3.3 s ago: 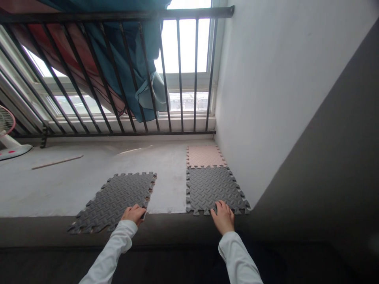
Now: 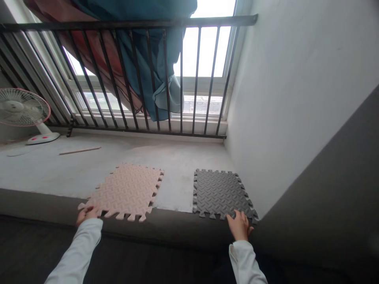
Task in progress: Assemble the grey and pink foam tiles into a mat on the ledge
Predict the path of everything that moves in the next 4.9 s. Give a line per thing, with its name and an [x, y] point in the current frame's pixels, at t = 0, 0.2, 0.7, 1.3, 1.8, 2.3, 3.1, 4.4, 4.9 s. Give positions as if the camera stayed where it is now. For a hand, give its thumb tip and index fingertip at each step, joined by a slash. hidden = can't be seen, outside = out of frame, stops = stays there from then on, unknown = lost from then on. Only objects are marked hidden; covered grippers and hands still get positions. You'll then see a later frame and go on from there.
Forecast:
grey foam tile: [221, 192] [221, 192] [221, 192] [221, 192] [221, 192] [221, 192] [211, 193] [209, 189] [180, 190]
right hand: [231, 215]/[235, 210] [232, 216]/[236, 212] [232, 215]/[236, 211] [231, 215]/[235, 211] [232, 216]/[235, 212] [232, 215]/[233, 210] [239, 220]/[240, 216] [249, 218]/[248, 221] [235, 218]/[237, 219]

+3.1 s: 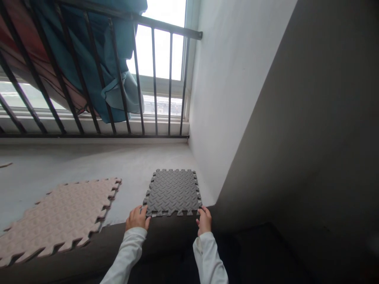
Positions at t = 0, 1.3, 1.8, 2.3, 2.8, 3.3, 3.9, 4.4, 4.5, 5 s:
grey foam tile: [174, 191] [171, 188] [139, 196] [100, 206] [53, 218] [56, 214] [53, 215] [57, 215] stops
left hand: [147, 215]/[149, 207] [165, 198]/[159, 201] unknown
right hand: [199, 208]/[200, 205] [205, 204]/[206, 207] [195, 208]/[197, 208] [190, 207]/[192, 207] [187, 210]/[190, 208] [186, 210]/[189, 209] [186, 210]/[188, 210] stops

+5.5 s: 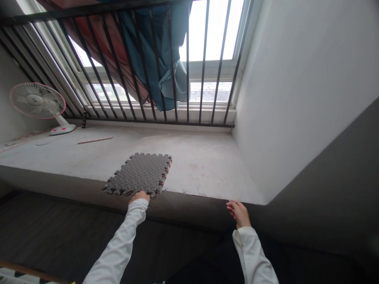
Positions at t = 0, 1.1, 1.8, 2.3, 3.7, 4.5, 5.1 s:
grey foam tile: [139, 174] [139, 174] [158, 174] [205, 181] [229, 177] stops
left hand: [149, 196]/[145, 196] [146, 197]/[140, 198] [174, 190]/[170, 189] [187, 203]/[186, 192] [200, 189]/[205, 191] stops
right hand: [229, 202]/[229, 201] [229, 203]/[229, 202] [230, 203]/[230, 201] [240, 203]/[242, 201] [235, 201]/[236, 200] stops

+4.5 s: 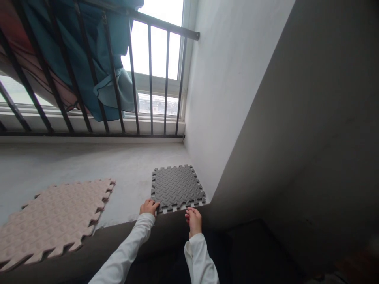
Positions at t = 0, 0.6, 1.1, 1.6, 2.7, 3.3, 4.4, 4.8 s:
pink foam tile: [58, 218] [58, 218] [58, 218] [48, 220] [131, 196] [120, 197] [122, 196] [122, 195]
left hand: [152, 210]/[160, 204] [152, 208]/[160, 205] [99, 224]/[107, 212] [82, 236]/[91, 230] [166, 199]/[165, 196] [150, 204]/[153, 202] [151, 206]/[154, 200] [152, 207]/[154, 200]

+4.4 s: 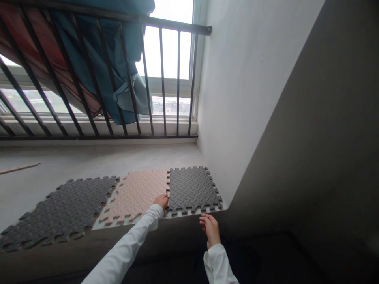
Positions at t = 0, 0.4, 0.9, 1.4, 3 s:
left hand: [166, 207]/[169, 201] [167, 208]/[169, 201] [170, 208]/[170, 201] [171, 201]/[170, 195] [164, 187]/[164, 177]
right hand: [200, 217]/[201, 215] [201, 217]/[201, 215] [199, 215]/[200, 215] [202, 219]/[199, 214] [198, 204]/[207, 197]

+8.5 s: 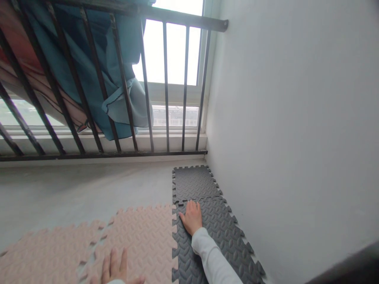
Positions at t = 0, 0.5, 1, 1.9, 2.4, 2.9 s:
pink foam tile: [47, 254] [47, 254] [47, 254] [47, 254] [36, 268] hidden
left hand: [136, 274]/[122, 251] [138, 272]/[123, 251] [138, 273]/[122, 251] outside/[92, 276] outside unknown
right hand: [180, 212]/[187, 201] [174, 211]/[179, 202] [203, 203]/[213, 196] outside/[214, 259] [222, 279]/[221, 255] [218, 253]/[227, 236]

